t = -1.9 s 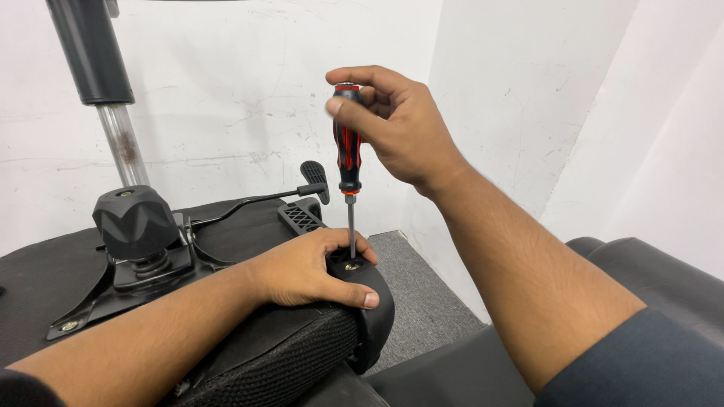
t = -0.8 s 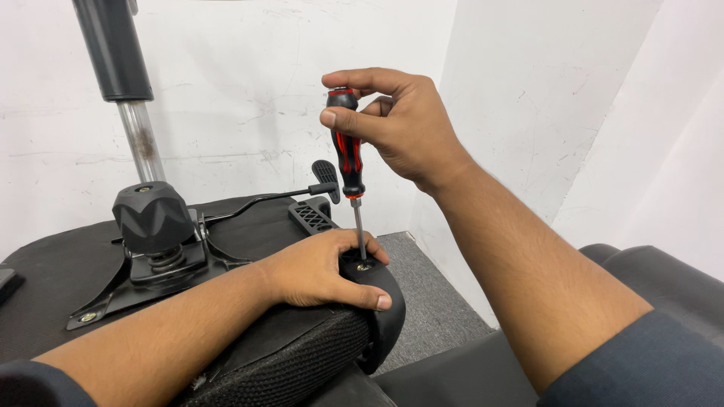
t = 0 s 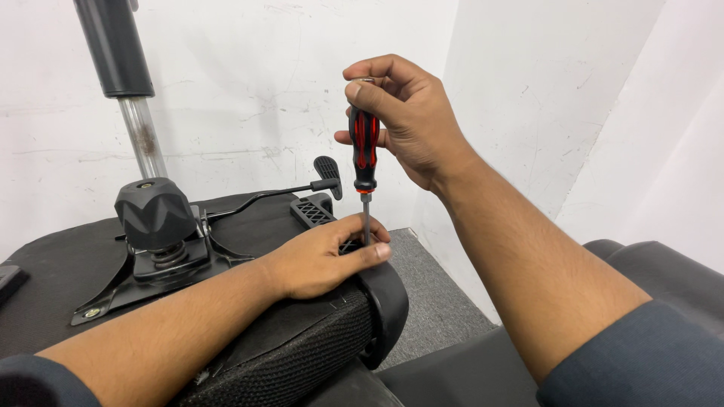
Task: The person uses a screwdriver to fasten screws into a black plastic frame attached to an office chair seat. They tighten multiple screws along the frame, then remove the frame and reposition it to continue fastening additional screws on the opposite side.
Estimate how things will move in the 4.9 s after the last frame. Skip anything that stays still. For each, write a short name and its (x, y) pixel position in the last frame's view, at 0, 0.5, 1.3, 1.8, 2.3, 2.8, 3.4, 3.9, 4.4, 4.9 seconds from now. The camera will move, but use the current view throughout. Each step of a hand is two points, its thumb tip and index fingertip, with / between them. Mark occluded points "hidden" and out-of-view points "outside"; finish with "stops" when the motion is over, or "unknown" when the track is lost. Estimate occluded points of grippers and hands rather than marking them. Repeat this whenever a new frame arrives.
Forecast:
left hand: (387, 250)/(384, 242) (372, 225)/(368, 217) (369, 225)/(366, 227) (367, 225)/(366, 228) (368, 224)/(368, 233) (369, 225)/(369, 239) (368, 224)/(367, 233) (368, 227)/(372, 244) (384, 276)/(381, 249) (382, 263)/(387, 254)
right hand: (347, 88)/(344, 82) (346, 87)/(345, 86) (340, 92)/(338, 83) (351, 121)/(342, 80) (350, 104)/(350, 85) (349, 113)/(352, 83) (358, 114)/(345, 82) (342, 125)/(344, 88) (354, 71)/(364, 96) (374, 68)/(360, 106)

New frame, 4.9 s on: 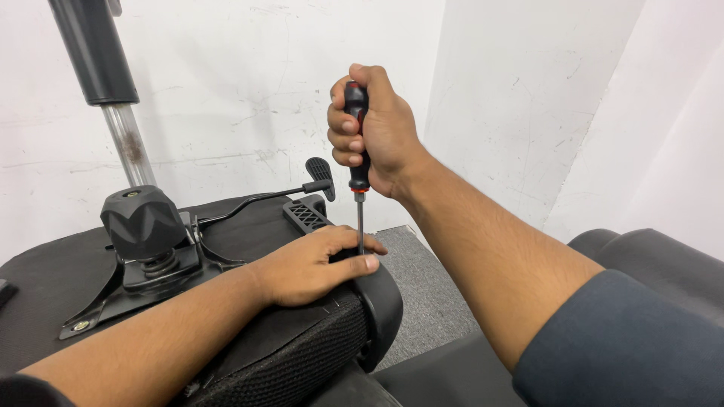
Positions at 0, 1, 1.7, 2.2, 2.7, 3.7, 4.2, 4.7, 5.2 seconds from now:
red and black screwdriver: (359, 171) (364, 185) (364, 188) (367, 180) (367, 180) (367, 190) (373, 180) (410, 177) (399, 177)
left hand: (374, 263)/(380, 254) (371, 250)/(367, 264) (369, 254)/(368, 264) (368, 239)/(381, 236) (371, 240)/(376, 242) (371, 245)/(374, 256) (384, 284)/(381, 247) (372, 331)/(370, 275) (380, 335)/(366, 269)
right hand: (356, 65)/(344, 105) (359, 83)/(357, 125) (360, 92)/(352, 123) (367, 79)/(354, 119) (360, 79)/(353, 90) (370, 97)/(353, 108) (373, 87)/(359, 103) (392, 112)/(399, 122) (373, 115)/(386, 125)

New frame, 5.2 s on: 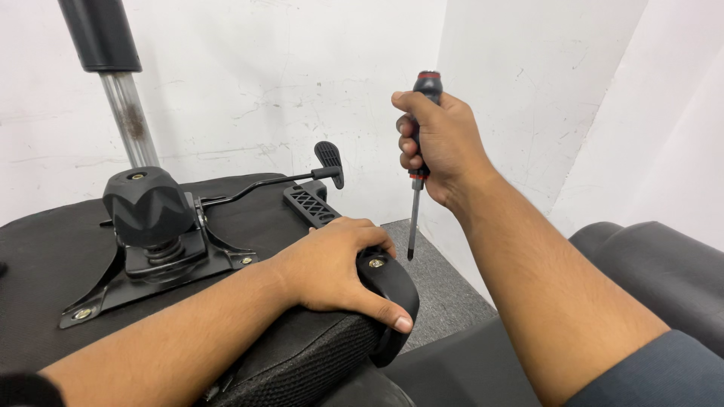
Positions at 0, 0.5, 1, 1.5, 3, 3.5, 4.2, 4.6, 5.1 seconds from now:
red and black screwdriver: (420, 165) (437, 120) (362, 146) (288, 191) (197, 186) (173, 176) (120, 157) outside outside
black upside-down office chair: (187, 275) (187, 275) (187, 275) (187, 275) (186, 283) (174, 287) (163, 297) (157, 297) (138, 306)
left hand: (400, 328)/(381, 261) (395, 296)/(386, 247) (335, 229)/(331, 209) (160, 99)/(144, 100) (156, 127)/(189, 165) (158, 137)/(173, 163) (87, 124)/(128, 150) outside/(2, 132) outside
right hand: (396, 99)/(409, 110) (484, 91)/(455, 125) (415, 105)/(393, 149) (257, 190)/(259, 174) (197, 208)/(215, 164) (199, 159)/(177, 157) (92, 198)/(145, 181) (78, 167)/(134, 192) (94, 169)/(113, 179)

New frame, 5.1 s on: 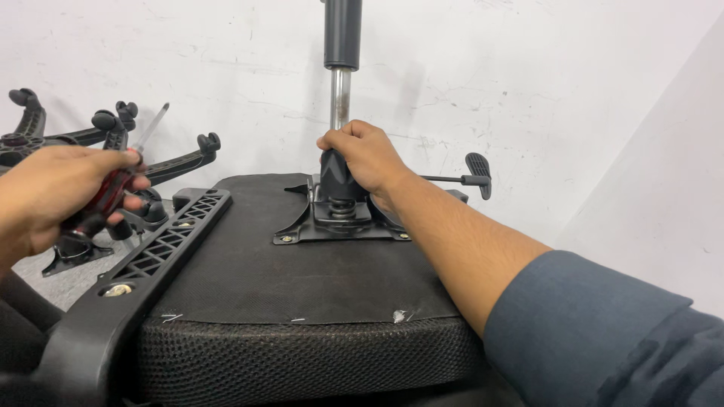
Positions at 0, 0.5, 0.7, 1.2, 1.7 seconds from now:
left hand: (127, 155)/(138, 178) (108, 288)/(95, 308) (111, 291)/(93, 315) (123, 265)/(109, 305) (192, 210)/(201, 229)
right hand: (323, 140)/(331, 150) (320, 138)/(319, 148) (319, 138)/(318, 148) (315, 144)/(318, 154) (314, 152)/(325, 156)

